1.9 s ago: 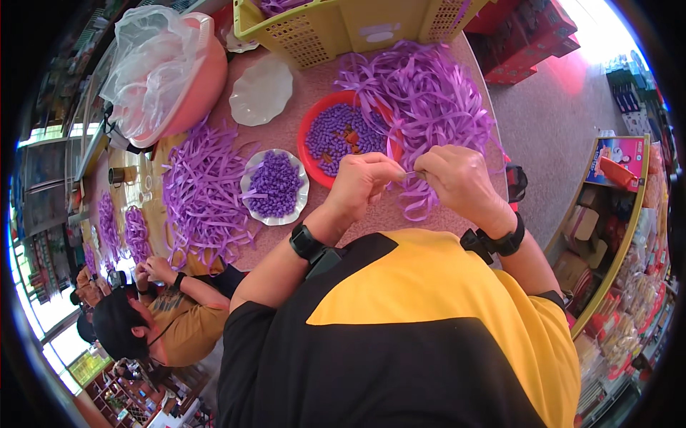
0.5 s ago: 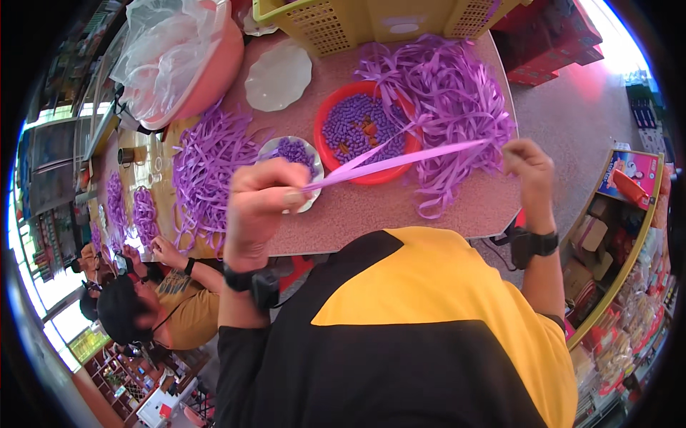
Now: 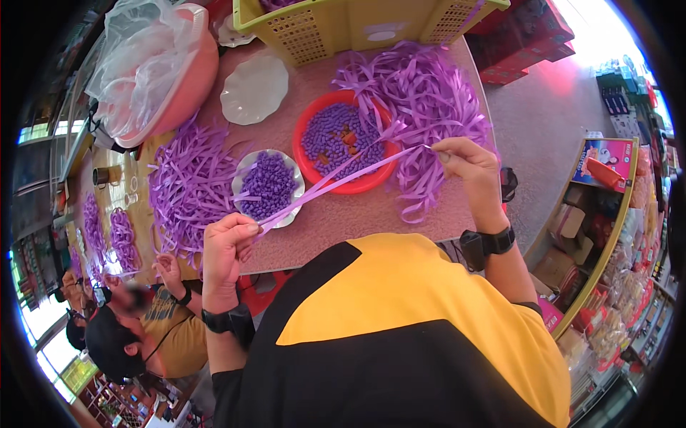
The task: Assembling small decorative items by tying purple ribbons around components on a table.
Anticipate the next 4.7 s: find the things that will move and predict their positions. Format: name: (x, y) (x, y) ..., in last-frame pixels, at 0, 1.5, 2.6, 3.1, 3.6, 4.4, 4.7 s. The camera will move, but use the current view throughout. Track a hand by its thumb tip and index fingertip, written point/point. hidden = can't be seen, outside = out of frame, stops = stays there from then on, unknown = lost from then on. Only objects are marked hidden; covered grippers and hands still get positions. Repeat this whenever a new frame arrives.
thin metal needle: (428, 148) hidden (415, 179) (408, 181) (391, 160) (358, 158) (358, 167)
purple ribbon strip: (338, 184) (156, 207) hidden hidden hidden hidden hidden
small purple bead: hidden hidden hidden hidden hidden (348, 157) (353, 170)
left hand: (255, 228)/(258, 230) (110, 206)/(116, 203) (346, 156)/(344, 149) (342, 156)/(342, 150) (346, 152)/(346, 149) (345, 162)/(341, 156) (343, 170)/(338, 164)
right hand: (443, 156)/(436, 148) (485, 123)/(478, 117) (427, 185)/(421, 177) (426, 185)/(420, 178) (408, 166)/(402, 159) (373, 160)/(366, 155) (368, 168)/(361, 162)

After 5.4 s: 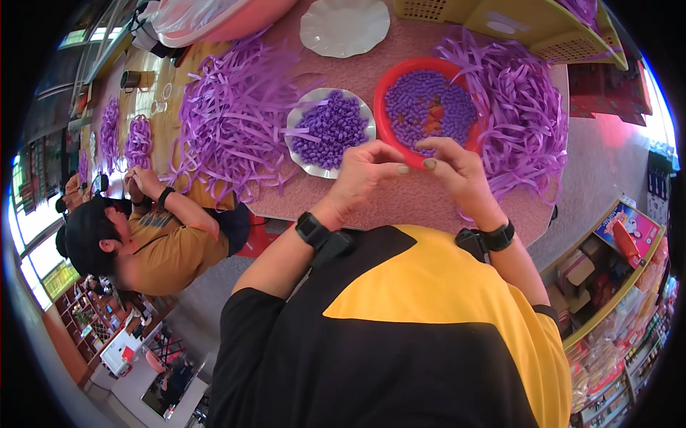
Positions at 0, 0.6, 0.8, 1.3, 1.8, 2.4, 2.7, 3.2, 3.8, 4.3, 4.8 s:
thin metal needle: (434, 158) (428, 168) (426, 168) (425, 169) (420, 157) (420, 133) (434, 136) hidden hidden hidden hidden
purple ribbon strip: hidden hidden hidden hidden hidden hidden hidden hidden (494, 168) (507, 168) (474, 166)
left hand: (401, 166)/(395, 162) (363, 136)/(363, 134) (360, 135)/(359, 132) (359, 140)/(360, 133) (366, 132)/(365, 133) (400, 122)/(408, 122) (411, 122)/(418, 124) (468, 146)/(470, 143) (485, 170)/(486, 165) (504, 180)/(505, 176) (442, 137)/(451, 136)
right hand: (430, 162)/(424, 156) (436, 173)/(434, 169) (438, 174)/(435, 170) (436, 175)/(434, 171) (433, 167)/(428, 160) (430, 144)/(422, 128) (445, 148)/(437, 133) (494, 153)/(486, 134) (543, 182)/(537, 175) (530, 157)/(521, 151) (493, 168)/(487, 167)

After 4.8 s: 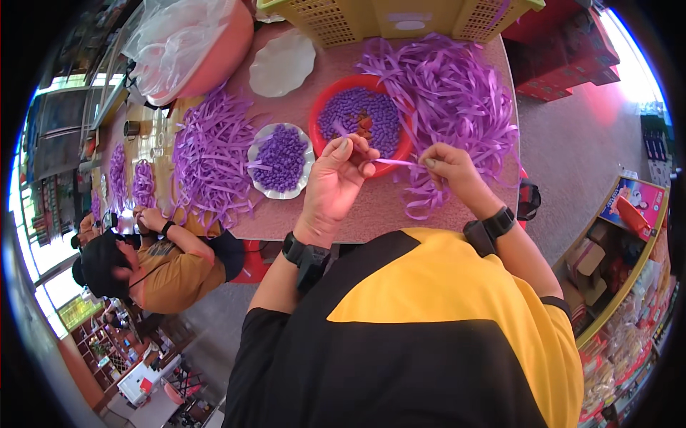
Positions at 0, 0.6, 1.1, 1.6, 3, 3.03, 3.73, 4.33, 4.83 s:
purple ribbon strip: (394, 163) (395, 174) (393, 174) (392, 173) (390, 180) (390, 179) (401, 182) (416, 141) (365, 171)
left hand: (343, 142)/(353, 139) (377, 156)/(382, 154) (380, 161)/(384, 159) (378, 161)/(382, 160) (384, 166)/(387, 167) (384, 166)/(387, 167) (407, 164)/(407, 167) (367, 162)/(367, 165) (316, 165)/(322, 166)
right hand: (427, 162)/(422, 163) (424, 153)/(413, 147) (420, 154)/(409, 148) (420, 155)/(406, 148) (421, 164)/(413, 159) (421, 165)/(414, 160) (435, 165)/(429, 162) (487, 150)/(482, 145) (416, 150)/(410, 149)

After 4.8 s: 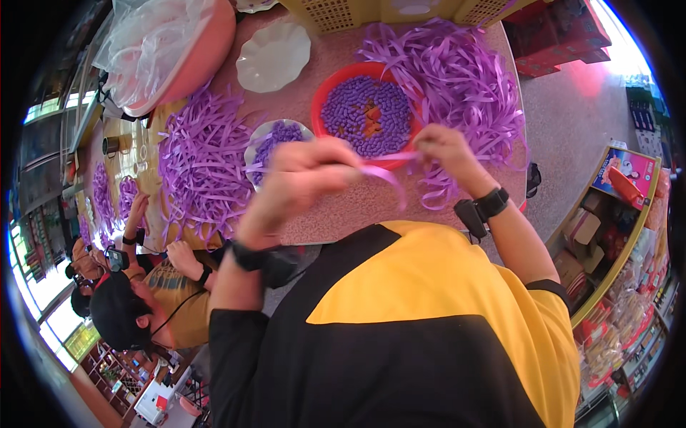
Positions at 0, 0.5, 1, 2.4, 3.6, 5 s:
thin metal needle: hidden (440, 134) (421, 156) (399, 144) (360, 172) hidden
purple ribbon strip: (384, 168) (204, 162) hidden hidden hidden hidden
left hand: (338, 169)/(344, 169) (178, 156)/(174, 149) (363, 126)/(362, 122) (390, 149)/(384, 136) (296, 162)/(292, 162) (403, 135)/(404, 133)
right hand: (428, 139)/(422, 139) (454, 136)/(448, 129) (440, 160)/(435, 153) (414, 148)/(405, 140) (377, 173)/(372, 168) (432, 145)/(421, 129)

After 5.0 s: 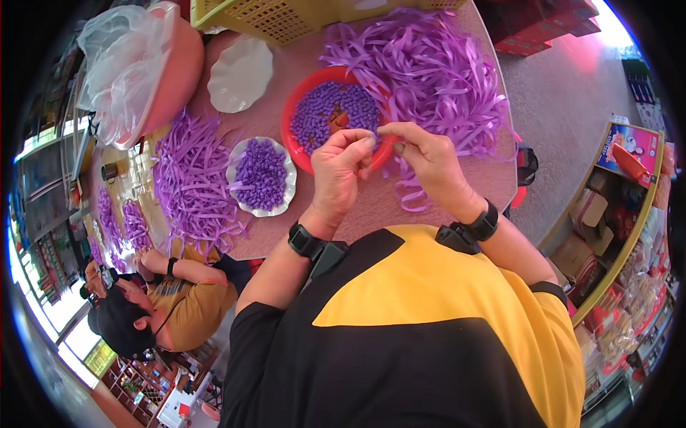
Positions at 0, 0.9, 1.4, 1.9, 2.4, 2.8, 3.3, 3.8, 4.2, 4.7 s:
purple ribbon strip: hidden (429, 147) (426, 141) (378, 142) (392, 167) (406, 170) (402, 170) (401, 172) (401, 175) (409, 187)
left hand: (368, 141)/(370, 138) (417, 147)/(417, 144) (406, 157)/(409, 158) (302, 166)/(311, 174) (356, 145)/(368, 129) (382, 149)/(391, 147) (385, 153)/(388, 147) (380, 156)/(383, 156) (388, 165)/(391, 167) (399, 163)/(403, 168)
right hand: (402, 147)/(387, 131) (469, 139)/(462, 136) (444, 129)/(436, 125) (472, 115)/(467, 111) (456, 136)/(447, 126) (424, 144)/(409, 137) (422, 144)/(409, 138) (431, 146)/(419, 132) (425, 154)/(415, 144) (427, 160)/(420, 156)

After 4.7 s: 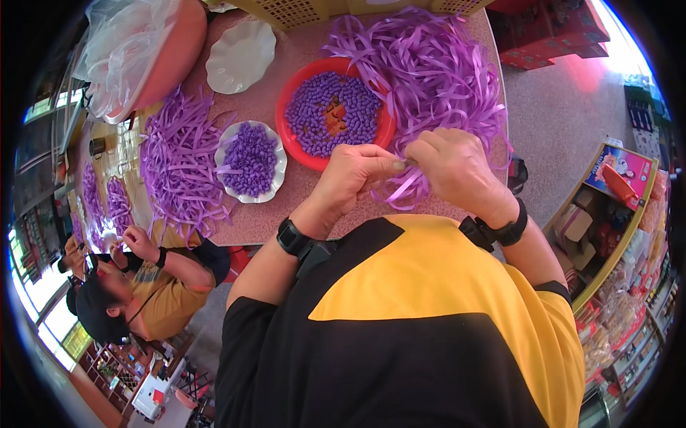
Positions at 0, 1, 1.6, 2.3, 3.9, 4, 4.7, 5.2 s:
thin metal needle: hidden hidden hidden (333, 156) (455, 152) (454, 154) (435, 161) (375, 142)
purple ribbon strip: (402, 186) (344, 179) (269, 163) (318, 211) (148, 163) (148, 163) hidden hidden
left hand: (395, 160)/(397, 166) (296, 196)/(297, 201) (184, 196)/(176, 180) (317, 174)/(322, 146) (121, 177)/(113, 165) (135, 170)/(127, 157) (351, 147)/(348, 140) (355, 149)/(351, 144)
right hand: (424, 161)/(417, 155) (512, 138)/(505, 136) (398, 161)/(382, 151) (367, 159)/(345, 150) (460, 157)/(457, 153) (460, 159)/(457, 155) (442, 164)/(440, 160) (396, 145)/(391, 137)

